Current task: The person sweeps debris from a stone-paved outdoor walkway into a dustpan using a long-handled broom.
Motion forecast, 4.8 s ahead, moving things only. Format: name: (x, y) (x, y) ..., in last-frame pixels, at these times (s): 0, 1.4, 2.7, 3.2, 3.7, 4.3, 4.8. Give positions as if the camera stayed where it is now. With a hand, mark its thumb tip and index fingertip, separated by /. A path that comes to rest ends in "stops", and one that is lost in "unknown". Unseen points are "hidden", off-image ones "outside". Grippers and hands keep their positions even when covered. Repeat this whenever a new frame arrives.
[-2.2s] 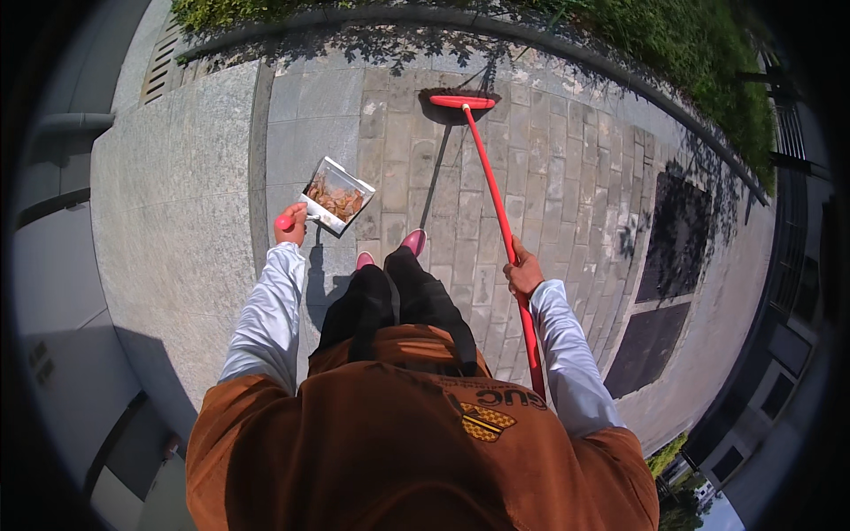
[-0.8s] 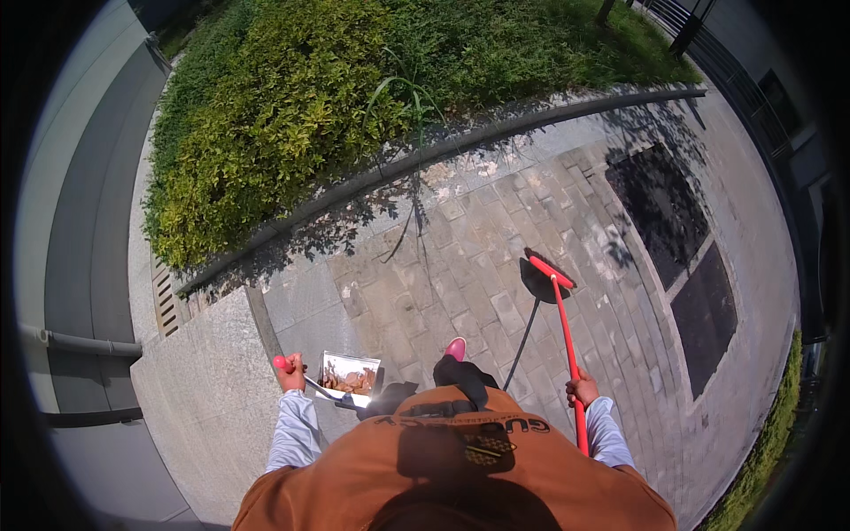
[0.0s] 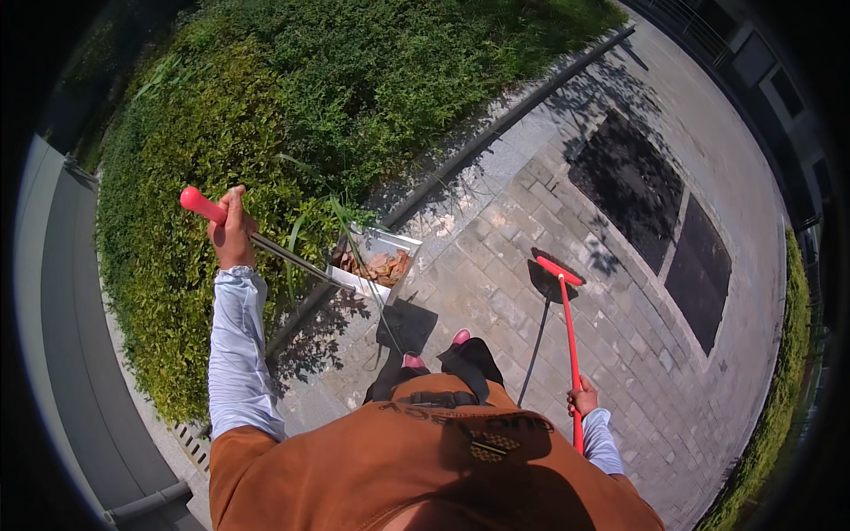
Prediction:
red long-handled broom: (571, 339) (554, 251) (626, 174) (636, 120) (647, 100) (652, 91) (661, 72)
metal dustpan with red-tipped handle: (372, 263) (372, 56) (463, 18) (522, 5) (585, 40) (618, 23) (635, 34)
left hand: (234, 192)/(244, 190) (445, 107)/(447, 108) (535, 84)/(531, 84) (569, 55)/(565, 53) (586, 43)/(582, 42) (623, 17)/(622, 18) (625, 17)/(624, 19)
right hand: (571, 394)/(579, 374) (569, 289)/(568, 297) (618, 178)/(619, 183) (632, 126)/(635, 134) (646, 105)/(647, 110) (651, 91)/(651, 95) (666, 77)/(667, 80)

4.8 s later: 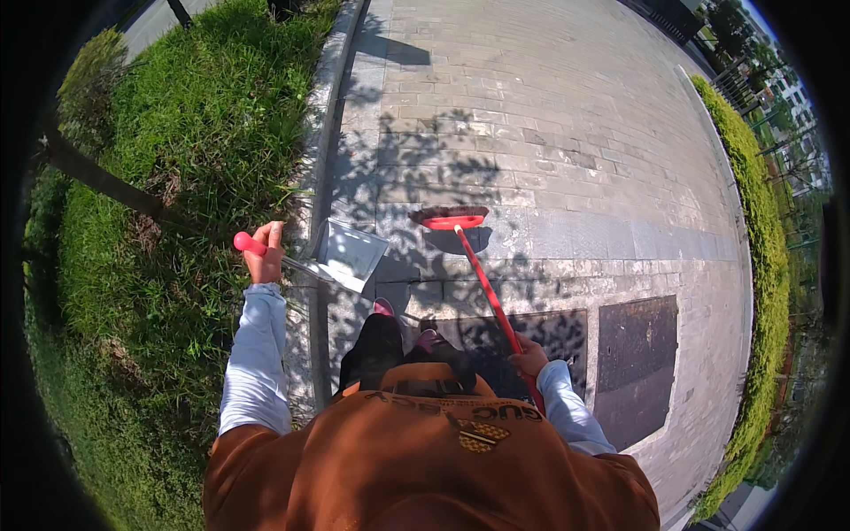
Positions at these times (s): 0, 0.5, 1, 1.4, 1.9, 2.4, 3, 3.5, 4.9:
red long-handled broom: (489, 292) (439, 171) (405, 165) (391, 190) (365, 180) (363, 135) (446, 142) (455, 144) (474, 30)
metal dustpan with red-tipped handle: (348, 258) (341, 220) (337, 216) (333, 218) (336, 228) (324, 206) (210, 164) (151, 183) (355, 19)
left hand: (275, 227)/(278, 226) (306, 218)/(308, 220) (314, 230)/(312, 230) (309, 238)/(307, 238) (311, 247)/(309, 247) (258, 221)/(264, 225) (162, 97)/(161, 97) (269, 142)/(268, 143) (359, 24)/(355, 26)
right hand: (511, 359)/(513, 336) (465, 216)/(464, 205) (437, 197)/(434, 188) (484, 229)/(472, 214) (457, 203)/(438, 186) (451, 178)/(436, 158) (494, 199)/(488, 186) (468, 186)/(475, 182) (475, 37)/(477, 41)

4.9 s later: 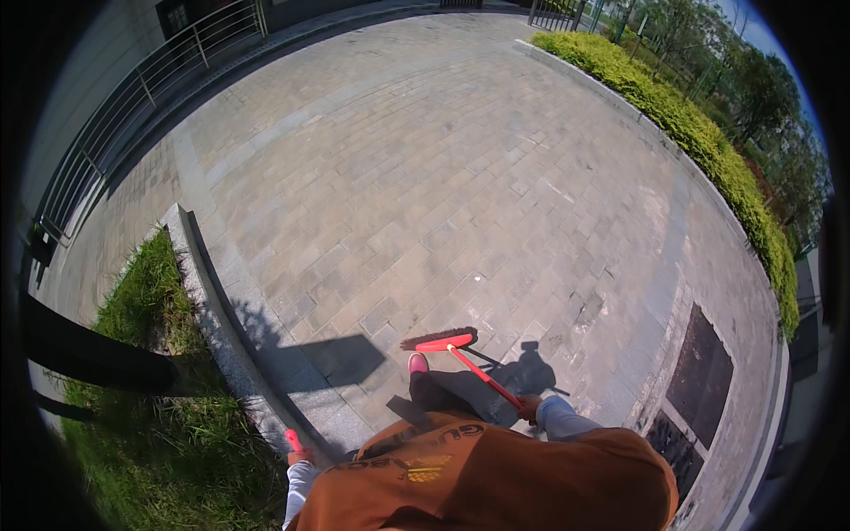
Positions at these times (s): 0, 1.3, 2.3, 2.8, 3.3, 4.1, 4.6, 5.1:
red long-handled broom: (481, 374) (310, 191) (216, 131) (208, 125) (196, 128) (146, 140) (128, 146) (106, 164)
metal dustpan with red-tipped handle: (294, 443) (212, 249) (202, 182) (182, 174) (159, 182) (137, 183) (117, 191) (112, 179)
left hand: (309, 449)/(306, 453) (218, 247)/(219, 249) (186, 180)/(186, 180) (183, 173)/(184, 173) (165, 177)/(165, 177) (141, 179)/(142, 180) (121, 187)/(121, 189) (106, 186)/(101, 189)
right hand: (517, 414)/(512, 405) (352, 194)/(344, 187) (240, 111)/(244, 118) (232, 104)/(229, 109) (213, 111)/(211, 114) (159, 124)/(156, 129) (137, 133)/(134, 139) (115, 151)/(114, 154)

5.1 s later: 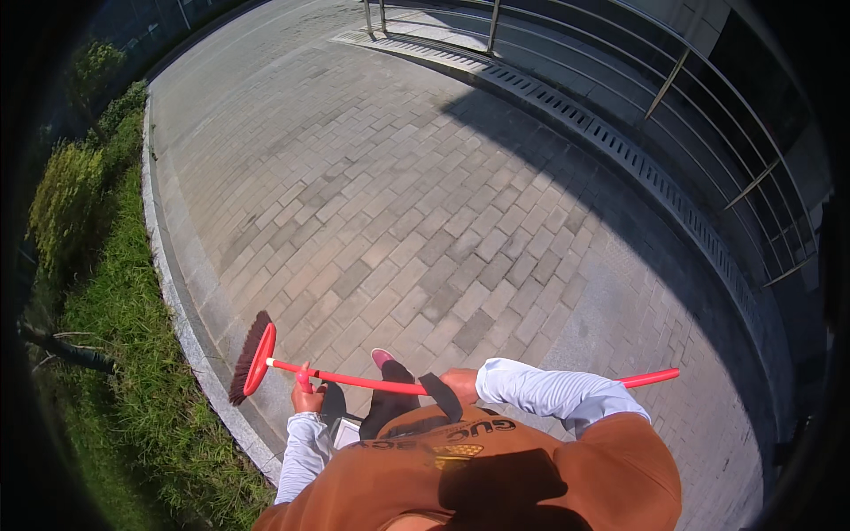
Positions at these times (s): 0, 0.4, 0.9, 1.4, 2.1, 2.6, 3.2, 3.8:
red long-handled broom: (379, 385) (308, 291) (279, 205) (238, 141) (173, 161) (168, 155) (182, 119) (161, 134)
metal dustpan with red-tipped handle: (345, 433) (302, 365) (237, 284) (229, 221) (212, 190) (197, 174) (193, 131) (172, 141)
left hand: (325, 390)/(307, 366) (293, 320)/(287, 313) (250, 250)/(245, 247) (218, 208)/(214, 205) (191, 193)/(189, 195) (187, 176)/(185, 177) (179, 139)/(178, 141) (176, 137)/(175, 140)
right hand: (444, 408)/(435, 396) (364, 292)/(354, 288) (308, 161)/(293, 163) (236, 97)/(223, 101) (204, 31)/(187, 40) (193, 37)/(180, 45) (184, 64)/(182, 70) (171, 62)/(167, 71)

